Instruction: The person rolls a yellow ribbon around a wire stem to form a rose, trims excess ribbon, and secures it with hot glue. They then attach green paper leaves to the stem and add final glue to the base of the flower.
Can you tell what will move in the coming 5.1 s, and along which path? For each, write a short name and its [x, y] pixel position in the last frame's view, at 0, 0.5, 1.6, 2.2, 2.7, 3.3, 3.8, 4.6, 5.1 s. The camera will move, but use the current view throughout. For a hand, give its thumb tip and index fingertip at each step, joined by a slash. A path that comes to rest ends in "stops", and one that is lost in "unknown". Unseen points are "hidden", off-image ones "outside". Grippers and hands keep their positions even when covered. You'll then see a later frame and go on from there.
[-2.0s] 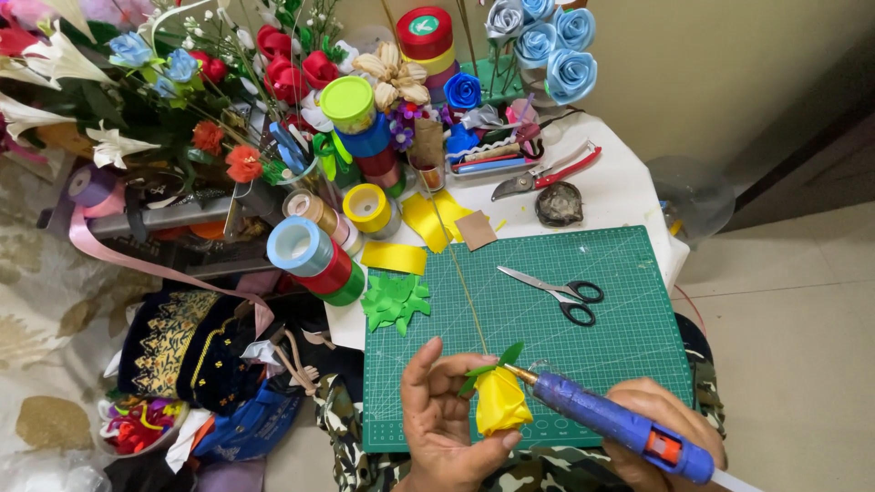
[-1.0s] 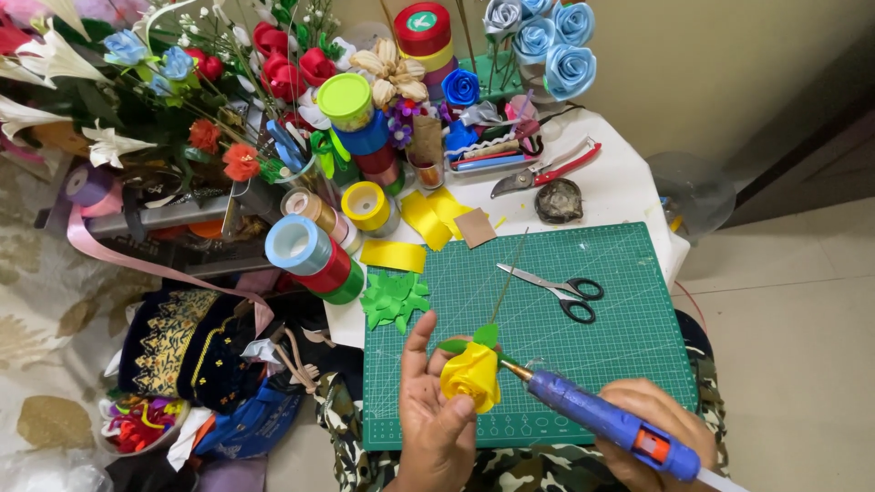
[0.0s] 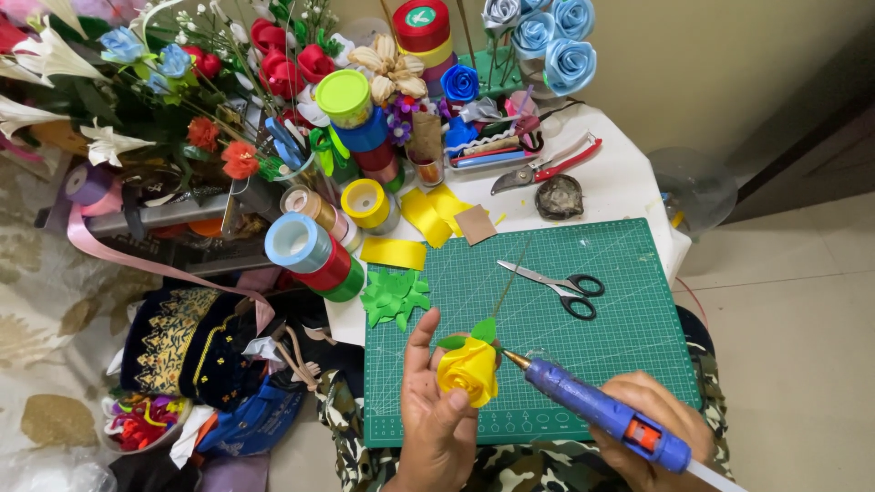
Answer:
yellow ribbon rose on wire stem: [469, 370] [462, 355] [492, 336] [501, 331] [497, 327] [503, 328] [501, 324] [493, 326] [555, 412]
blue hot glue gun: [604, 413] [618, 423] [609, 416] [615, 415] [627, 418] [616, 408] [619, 410] [645, 406] [761, 406]
left hand: [466, 385]/[433, 311] [455, 370]/[440, 308] [489, 350]/[467, 296] [498, 344]/[474, 291] [490, 339]/[472, 288] [495, 338]/[478, 289] [491, 335]/[477, 287] [488, 336]/[468, 283] [556, 434]/[535, 308]
right hand: [588, 427]/[592, 398] [599, 432]/[606, 406] [599, 440]/[615, 391] [601, 441]/[621, 386] [616, 444]/[633, 393] [603, 433]/[621, 386] [603, 436]/[622, 391] [631, 432]/[632, 390] [750, 433]/[729, 383]

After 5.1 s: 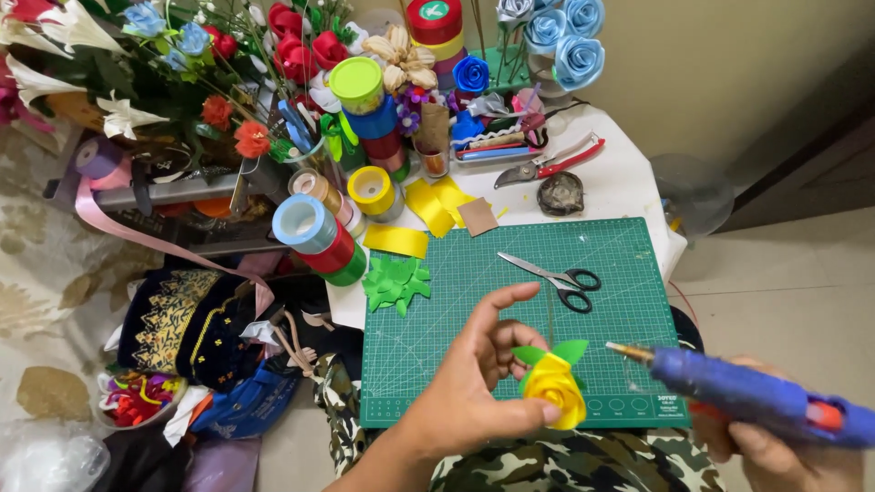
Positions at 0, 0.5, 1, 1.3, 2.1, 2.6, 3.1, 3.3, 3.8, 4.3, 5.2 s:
yellow ribbon rose on wire stem: [552, 390] [583, 428] [584, 433] [585, 434] [585, 436] [531, 388] [478, 354] [484, 357] [526, 381] [535, 387] [512, 367]
blue hot glue gun: [749, 396] [753, 443] [723, 448] [724, 452] [716, 446] [684, 257] [582, 210] [584, 216] stops
left hand: [553, 409]/[537, 292] [579, 458]/[600, 324] [586, 466]/[612, 318] [586, 469]/[613, 318] [588, 474]/[621, 316] [529, 405]/[516, 263] [476, 360]/[448, 261] [479, 364]/[453, 267] [524, 398]/[478, 281] [536, 397]/[481, 284] [514, 383]/[474, 281]
right hand: [738, 422]/[719, 375] [745, 473]/[723, 418] [725, 480]/[719, 468] outside/[710, 445] outside/[734, 482] [672, 277]/[666, 280] [574, 219]/[587, 217] [580, 239]/[628, 203] [631, 385]/[604, 296] [620, 431]/[589, 327] [640, 410]/[623, 307]

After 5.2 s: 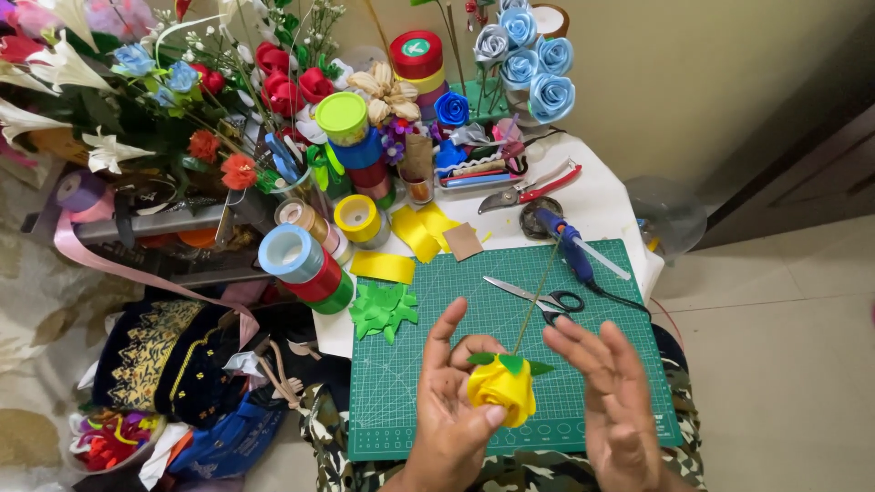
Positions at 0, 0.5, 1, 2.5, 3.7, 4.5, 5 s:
yellow ribbon rose on wire stem: [502, 388] [513, 382] [511, 379] [508, 364] [491, 350] [476, 351] [470, 355]
left hand: [504, 403]/[462, 303] [520, 404]/[468, 312] [520, 395]/[471, 312] [522, 383]/[510, 334] [496, 362]/[494, 329] [475, 361]/[494, 344] [491, 403]/[476, 310]
right hand: [627, 426]/[606, 325] [591, 475]/[591, 361] outside/[583, 398] [573, 438]/[569, 342] [565, 428]/[553, 339] [536, 363]/[542, 319] [518, 367]/[512, 352]

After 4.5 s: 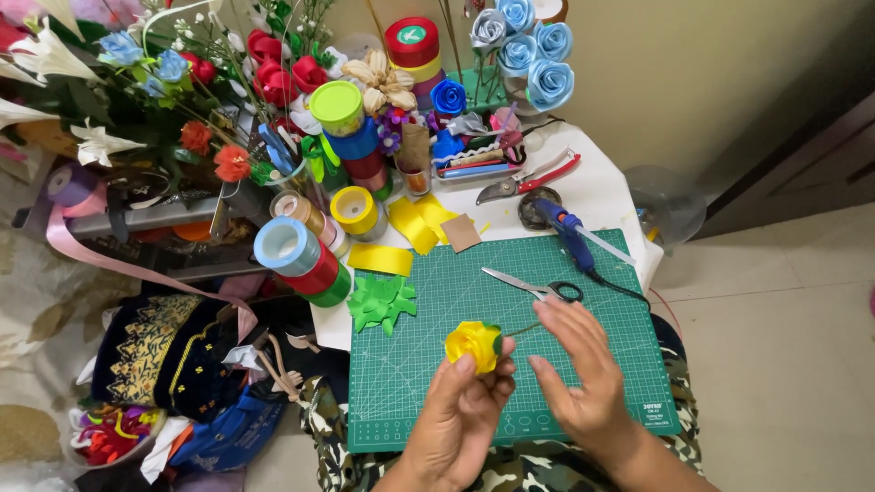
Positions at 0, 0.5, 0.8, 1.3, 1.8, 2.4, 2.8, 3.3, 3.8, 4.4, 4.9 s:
yellow ribbon rose on wire stem: [473, 347] [475, 360] [462, 361] [453, 334] [489, 296] [483, 295] [490, 308] [492, 314] [486, 312] [453, 282] [458, 266]
left hand: [472, 357]/[491, 339] [488, 401]/[472, 306] [508, 349]/[495, 338] [472, 305]/[477, 315] [488, 312]/[507, 267] [483, 299]/[514, 281] [438, 307]/[524, 293] [464, 305]/[511, 293] [503, 330]/[497, 300] [432, 297]/[458, 275] [408, 280]/[451, 262]
right hand: [534, 359]/[539, 314] [515, 363]/[509, 348] [506, 364]/[500, 353] [502, 360]/[493, 342] [527, 348]/[515, 334] [523, 348]/[507, 345] [529, 356]/[511, 355] [529, 363]/[514, 365] [544, 333]/[537, 308] [574, 266]/[608, 238] [569, 258]/[582, 240]

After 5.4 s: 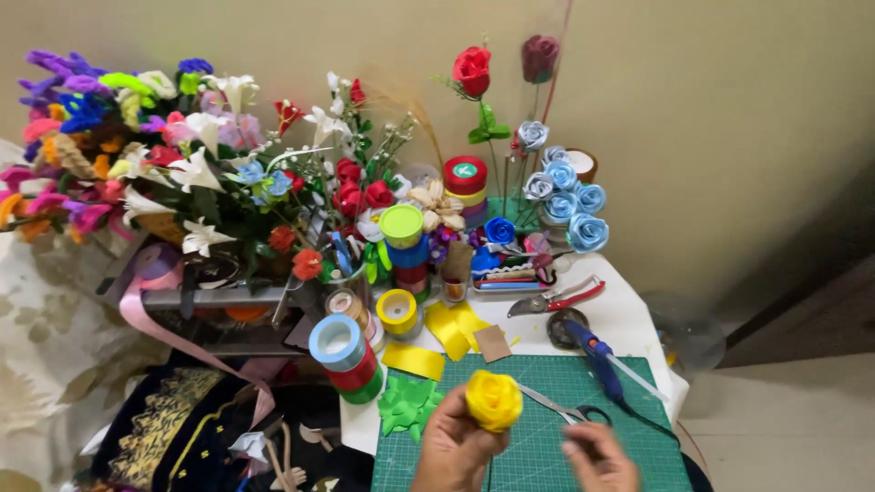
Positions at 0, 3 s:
yellow ribbon rose on wire stem: [494, 400] [520, 228]
left hand: [501, 432]/[493, 386] [341, 478]/[329, 488]
right hand: [566, 446]/[570, 423] [493, 341]/[496, 348]

